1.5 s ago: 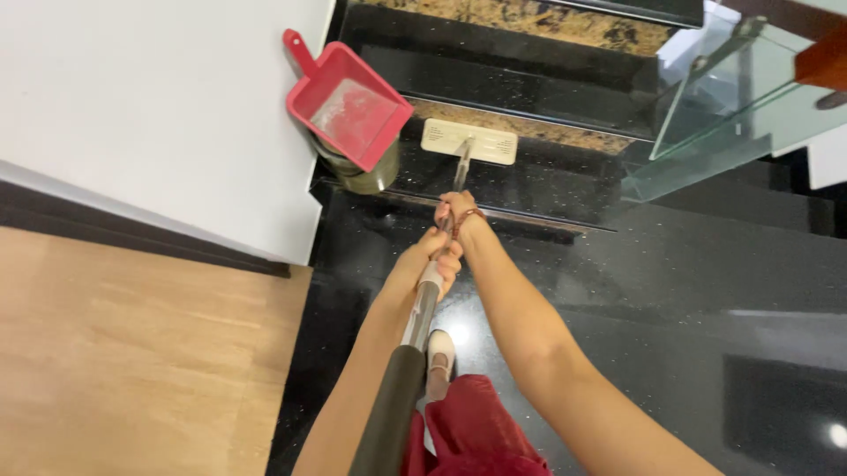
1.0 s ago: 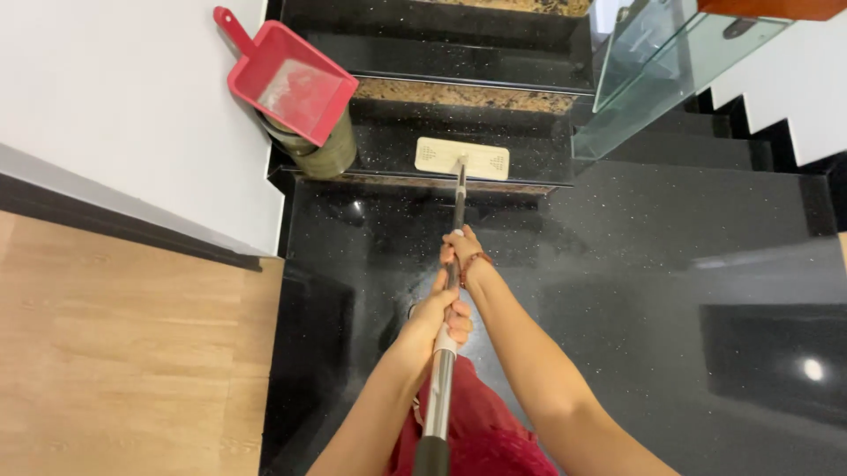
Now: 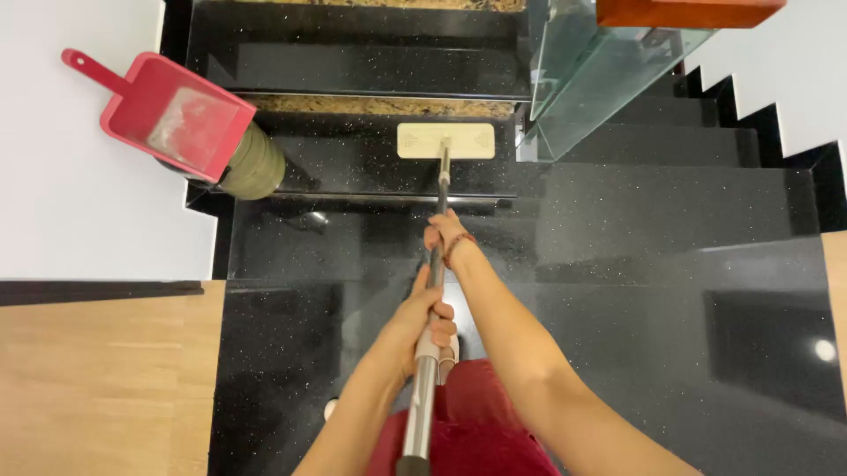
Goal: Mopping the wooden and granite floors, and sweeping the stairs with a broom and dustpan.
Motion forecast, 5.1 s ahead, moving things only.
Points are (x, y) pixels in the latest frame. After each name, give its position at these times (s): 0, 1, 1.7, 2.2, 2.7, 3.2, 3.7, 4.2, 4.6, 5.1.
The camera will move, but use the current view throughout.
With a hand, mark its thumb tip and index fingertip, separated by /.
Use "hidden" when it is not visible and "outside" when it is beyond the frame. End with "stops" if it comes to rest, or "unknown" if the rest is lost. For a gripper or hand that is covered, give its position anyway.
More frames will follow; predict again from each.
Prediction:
flat mop with cream head and metal pole: (441, 217) (380, 305) (349, 233) (405, 123) (451, 102) (420, 151) (276, 183) (246, 96) (192, 79) (169, 80)
left hand: (438, 289)/(425, 266) (359, 416)/(356, 371) (317, 338)/(316, 292) (397, 192)/(386, 169) (448, 154)/(434, 135) (396, 227)/(389, 201) (249, 272)/(248, 244) (210, 147)/(213, 134) (154, 127)/(160, 116) (124, 118)/(133, 107)
right hand: (428, 215)/(440, 209) (373, 293)/(386, 290) (346, 208)/(365, 195) (397, 127)/(411, 118) (437, 101)/(448, 92) (411, 153)/(426, 143) (283, 184)/(299, 164) (253, 101)/(267, 92) (203, 91)/(218, 77) (181, 89)/(194, 77)

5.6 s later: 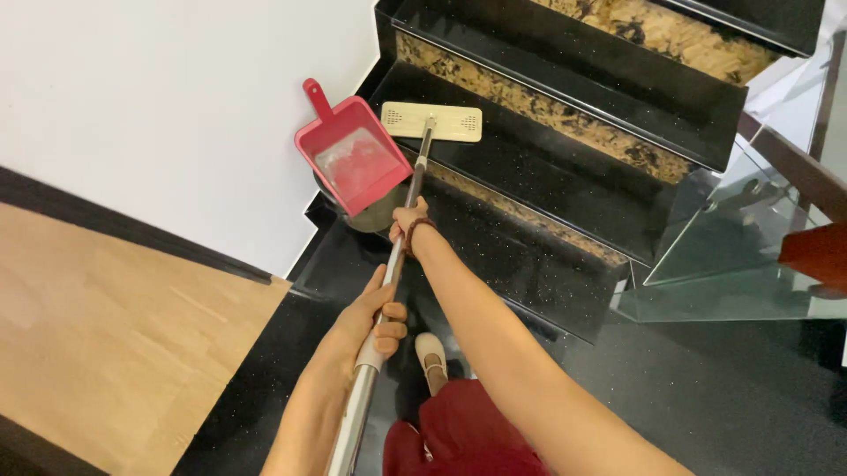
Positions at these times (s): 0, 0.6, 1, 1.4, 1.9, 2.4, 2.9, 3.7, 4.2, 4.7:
flat mop with cream head and metal pole: (408, 212) (448, 303) (432, 254) (424, 138) (416, 68) (395, 12) (411, 27) (620, 128) (629, 153) (472, 139)
left hand: (391, 285)/(388, 260) (430, 409)/(419, 362) (410, 394)/(404, 331) (411, 209)/(405, 175) (394, 112)/(389, 97) (347, 28)/(357, 20) (366, 60)/(372, 46) (599, 161)/(596, 144) (602, 195)/(597, 175) (416, 188)/(428, 163)
right hand: (396, 213)/(413, 197) (434, 279)/(449, 271) (419, 219)/(435, 212) (415, 120)/(431, 117) (409, 72)/(423, 68) (400, 20)/(415, 23) (411, 39)/(423, 37) (606, 126)/(621, 123) (612, 153)/(626, 159) (478, 131)/(490, 138)

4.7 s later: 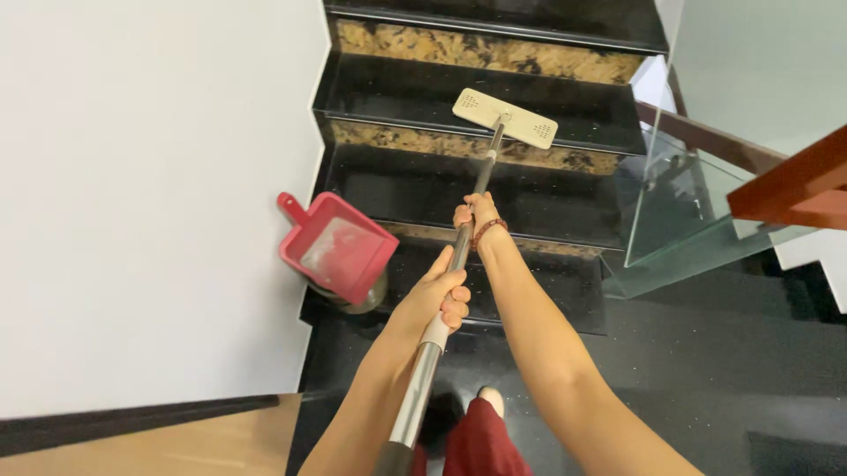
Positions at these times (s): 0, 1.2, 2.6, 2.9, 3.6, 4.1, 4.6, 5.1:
flat mop with cream head and metal pole: (474, 206) outside outside outside outside outside outside outside
left hand: (463, 274)/(453, 244) outside outside outside outside outside outside outside
right hand: (464, 194)/(476, 196) (487, 474)/outside outside outside outside outside outside outside

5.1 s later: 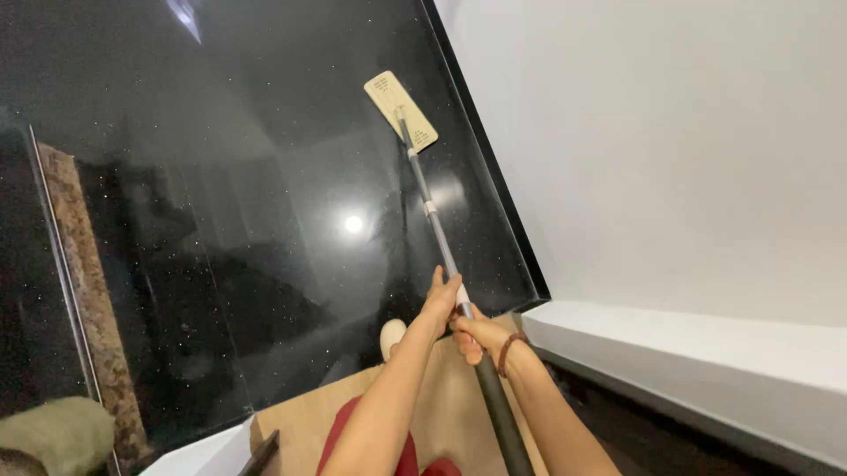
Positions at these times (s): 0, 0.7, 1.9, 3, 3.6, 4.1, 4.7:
flat mop with cream head and metal pole: (430, 209) (411, 400) (305, 150) (346, 448) outside (308, 429) (221, 208)
left hand: (458, 274)/(439, 264) (461, 429)/(461, 440) (329, 228)/(333, 223) outside outside outside (243, 264)/(236, 254)
right hand: (451, 323)/(451, 312) outside (333, 216)/(352, 219) (355, 446)/(359, 450) outside (317, 467)/(318, 473) (254, 244)/(256, 249)

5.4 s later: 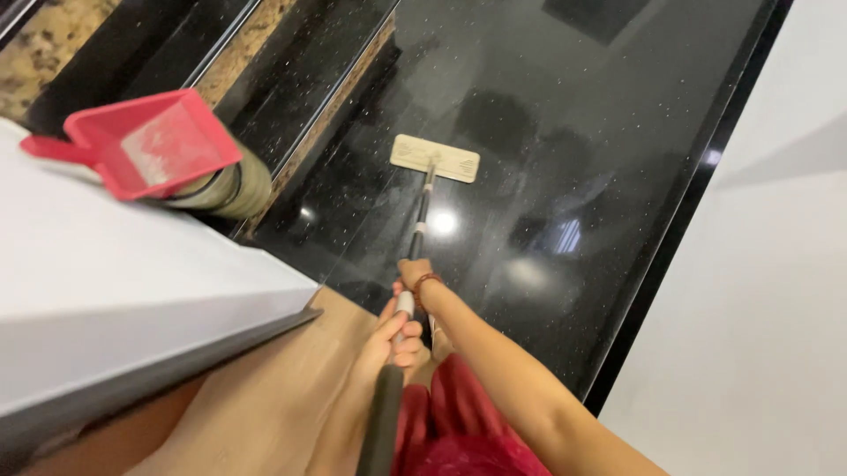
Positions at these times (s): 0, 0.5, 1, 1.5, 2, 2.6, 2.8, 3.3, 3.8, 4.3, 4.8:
flat mop with cream head and metal pole: (420, 229) (398, 205) (431, 45) (399, 54) (410, 5) outside outside outside outside outside (481, 16)
left hand: (402, 312)/(400, 292) (384, 284)/(377, 258) (431, 87)/(422, 77) (384, 101)/(382, 89) (399, 44)/(391, 29) outside outside outside outside outside (475, 43)/(468, 42)
right hand: (403, 261)/(398, 274) (382, 237)/(380, 249) (423, 82)/(422, 95) (389, 102)/(397, 98) (396, 56)/(403, 55) outside outside outside outside (438, 8)/(443, 13) (465, 67)/(471, 67)

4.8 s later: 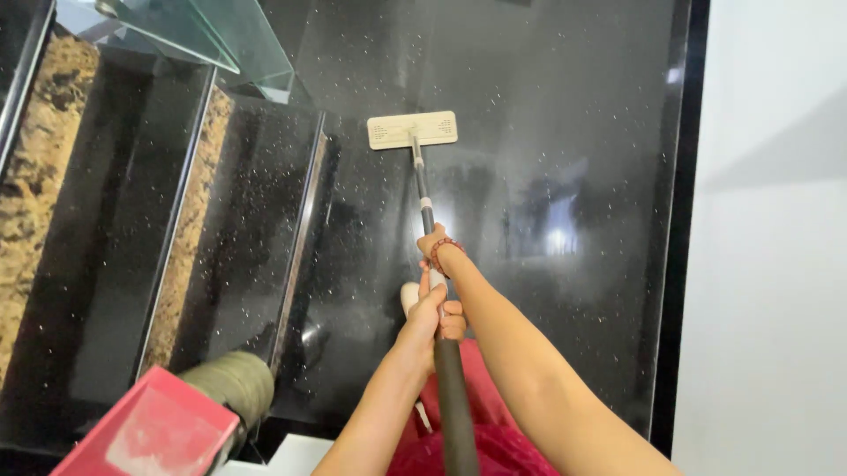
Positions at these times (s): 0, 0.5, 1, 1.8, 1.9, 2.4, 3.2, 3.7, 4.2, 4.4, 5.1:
flat mop with cream head and metal pole: (426, 205) (461, 318) (474, 206) (509, 112) (514, 136) (560, 324) (585, 330) (593, 154) (637, 220) (652, 300) (663, 420)
left hand: (441, 286)/(429, 267) (480, 431)/(464, 397) (497, 290)/(477, 267) (536, 176)/(517, 160) (541, 208)/(524, 190) (588, 436)/(563, 399) (613, 442)/(585, 405) (604, 215)/(601, 206) (655, 304)/(632, 281) (687, 409)/(655, 374) outside
right hand: (426, 245)/(431, 231) (446, 340)/(451, 332) (460, 238)/(467, 227) (496, 155)/(506, 136) (502, 178)/(512, 160) (531, 341)/(544, 315) (557, 358)/(564, 331) (585, 198)/(579, 196) (617, 248)/(609, 245) (616, 314)/(611, 311) (624, 433)/(626, 432)

